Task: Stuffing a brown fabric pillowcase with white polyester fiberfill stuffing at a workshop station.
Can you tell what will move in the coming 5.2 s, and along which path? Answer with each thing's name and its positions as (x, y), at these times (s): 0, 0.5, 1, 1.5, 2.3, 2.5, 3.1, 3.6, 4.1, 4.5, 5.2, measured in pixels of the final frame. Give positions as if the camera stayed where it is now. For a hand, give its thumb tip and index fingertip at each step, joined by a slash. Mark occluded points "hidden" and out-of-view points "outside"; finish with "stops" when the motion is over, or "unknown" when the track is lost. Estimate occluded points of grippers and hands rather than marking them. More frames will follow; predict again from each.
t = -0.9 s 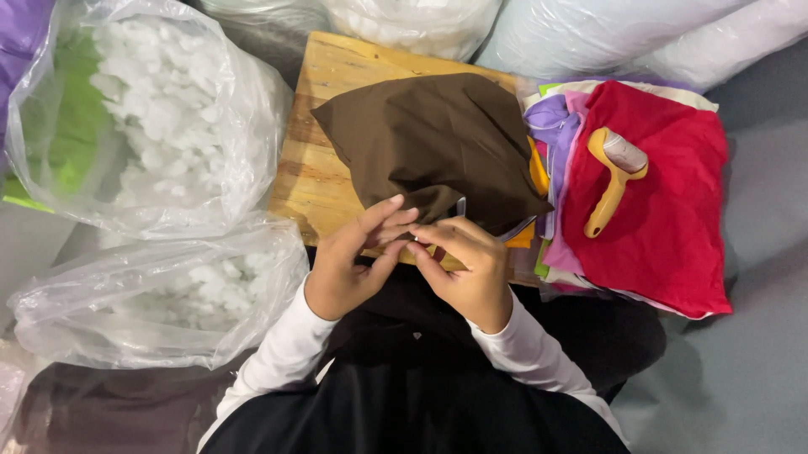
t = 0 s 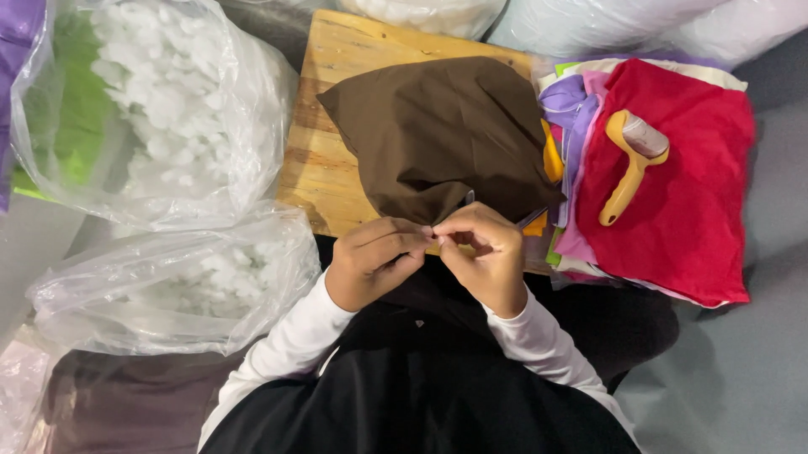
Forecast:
brown fabric pillowcase: (438, 139) (451, 137) (409, 138) (398, 195) (452, 144) (459, 163) (474, 176) (448, 120) (435, 108) (430, 107) (440, 113)
left hand: (431, 239)/(437, 239) (383, 222)/(386, 228) (253, 183)/(238, 188) (306, 126)/(341, 134) (400, 171)/(360, 87) (381, 123)/(325, 79) (349, 133)/(313, 96) (437, 114)/(404, 47) (433, 127)/(419, 88) (434, 126)/(418, 91) (448, 129)/(426, 95)
right hand: (442, 233)/(435, 230) (461, 229)/(466, 229) (568, 207)/(573, 210) (492, 190)/(496, 207) (543, 119)/(590, 103) (553, 122)/(593, 97) (640, 154)/(676, 136) (492, 97)/(527, 43) (440, 123)/(446, 87) (441, 120)/(444, 88) (454, 122)/(457, 90)

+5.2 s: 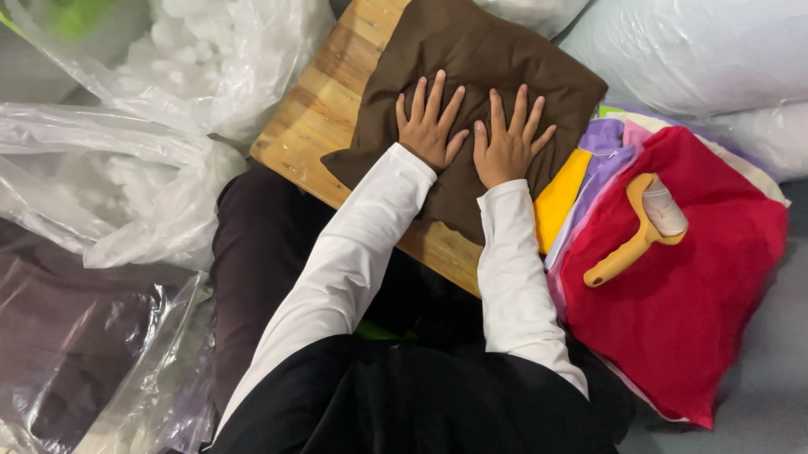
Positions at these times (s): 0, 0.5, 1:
brown fabric pillowcase: (467, 111) (457, 119) (403, 107)
left hand: (469, 131)/(459, 86) (435, 141)/(443, 93) (367, 74)/(337, 20)
right hand: (478, 126)/(494, 92) (451, 138)/(467, 106) (409, 120)/(423, 82)

